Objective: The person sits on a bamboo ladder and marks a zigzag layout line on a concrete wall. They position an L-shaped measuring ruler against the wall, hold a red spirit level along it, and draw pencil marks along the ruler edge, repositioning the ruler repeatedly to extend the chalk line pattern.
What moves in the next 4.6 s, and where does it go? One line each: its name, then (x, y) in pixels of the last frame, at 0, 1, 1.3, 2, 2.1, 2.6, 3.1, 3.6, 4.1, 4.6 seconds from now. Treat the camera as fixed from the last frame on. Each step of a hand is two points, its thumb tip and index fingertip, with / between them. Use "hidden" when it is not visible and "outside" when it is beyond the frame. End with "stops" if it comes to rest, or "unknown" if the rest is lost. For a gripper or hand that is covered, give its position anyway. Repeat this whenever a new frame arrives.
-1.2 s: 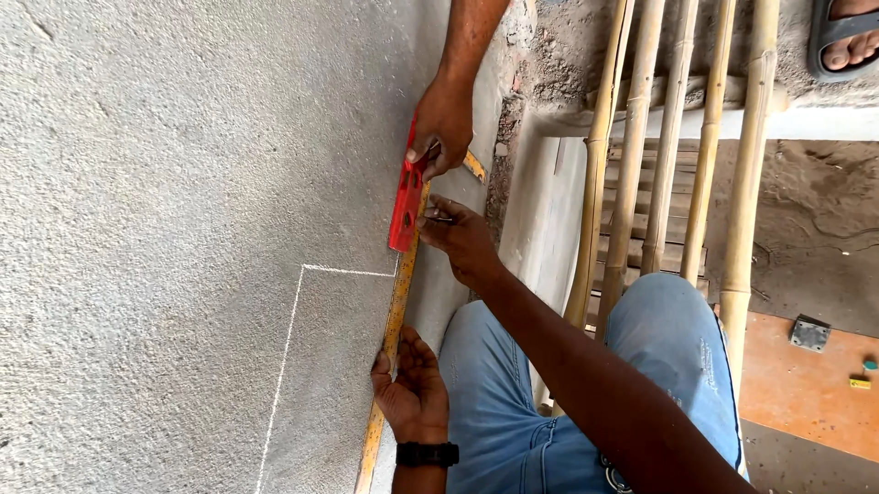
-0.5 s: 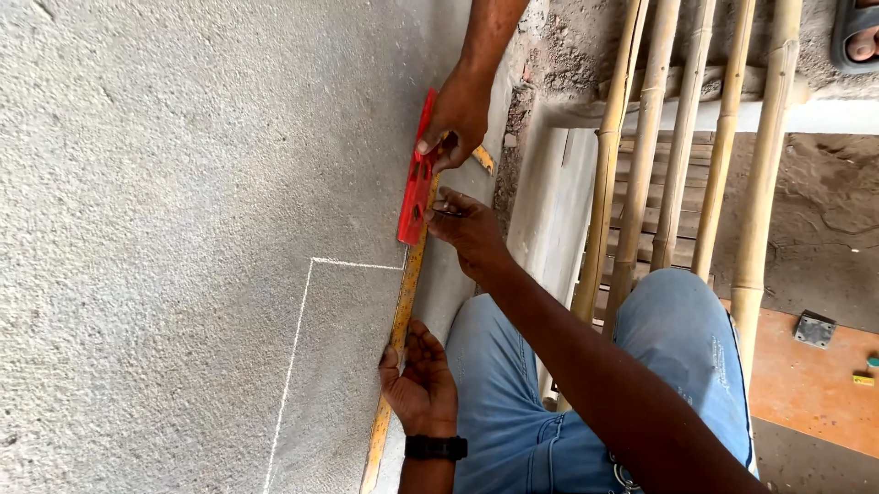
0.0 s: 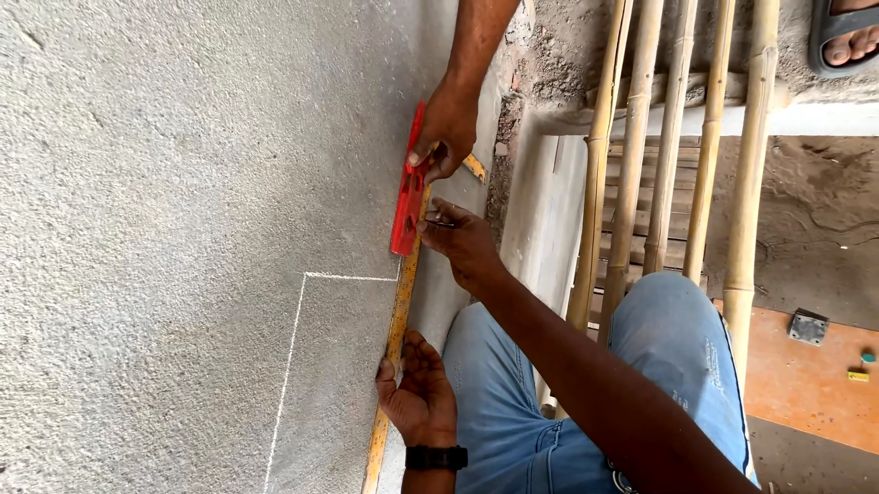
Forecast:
yellow L-shaped ruler: (402, 305) (403, 306) (403, 304) (399, 310) (398, 303) (405, 290) (420, 262) (432, 211) stops
small white chalk piece: (434, 217) (435, 218) (434, 220) (430, 219) (439, 212) (477, 183) (507, 159) (487, 154) stops
left hand: (386, 356)/(401, 335) (387, 356)/(401, 335) (386, 355)/(401, 333) (413, 311)/(434, 297) (423, 281)/(441, 266) (413, 250)/(424, 235) (421, 248)/(429, 230) (430, 245)/(437, 232) (434, 244)/(438, 233) (428, 251)/(438, 243)
right hand: (423, 227)/(433, 203) (424, 228)/(434, 207) (428, 230)/(435, 207) (431, 221)/(427, 204) (432, 221)/(426, 206) (451, 211)/(440, 204) (504, 166)/(504, 164) (491, 156)/(490, 158) (488, 158)/(488, 157) (492, 150)/(491, 148)

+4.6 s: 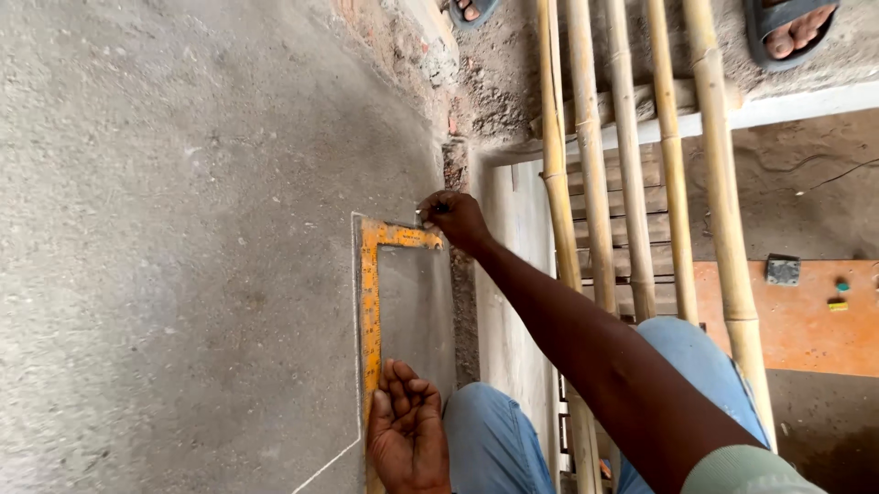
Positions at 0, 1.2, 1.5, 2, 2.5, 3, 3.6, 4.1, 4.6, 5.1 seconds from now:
yellow L-shaped ruler: (369, 329) (375, 322) (375, 328) (374, 323) (375, 328) (371, 334) (369, 378) (363, 414) (358, 421) (389, 438)
small white chalk piece: (419, 213) (381, 217) (418, 231) (420, 230) (420, 232) hidden hidden hidden hidden hidden
left hand: (375, 389)/(385, 365) (379, 393)/(388, 369) (380, 395)/(389, 372) (378, 393)/(386, 370) (380, 395)/(389, 372) (374, 398)/(382, 373) (373, 404)/(380, 383) (363, 414)/(379, 403) (343, 440)/(369, 418) (399, 466)/(404, 420)
right hand: (424, 212)/(421, 209) (388, 219)/(385, 215) (423, 230)/(419, 228) (426, 232)/(425, 232) (421, 229)/(421, 234) (372, 214)/(378, 222) (378, 339)/(383, 327) (352, 334)/(374, 322) (347, 341)/(358, 337) (382, 381)/(380, 366)

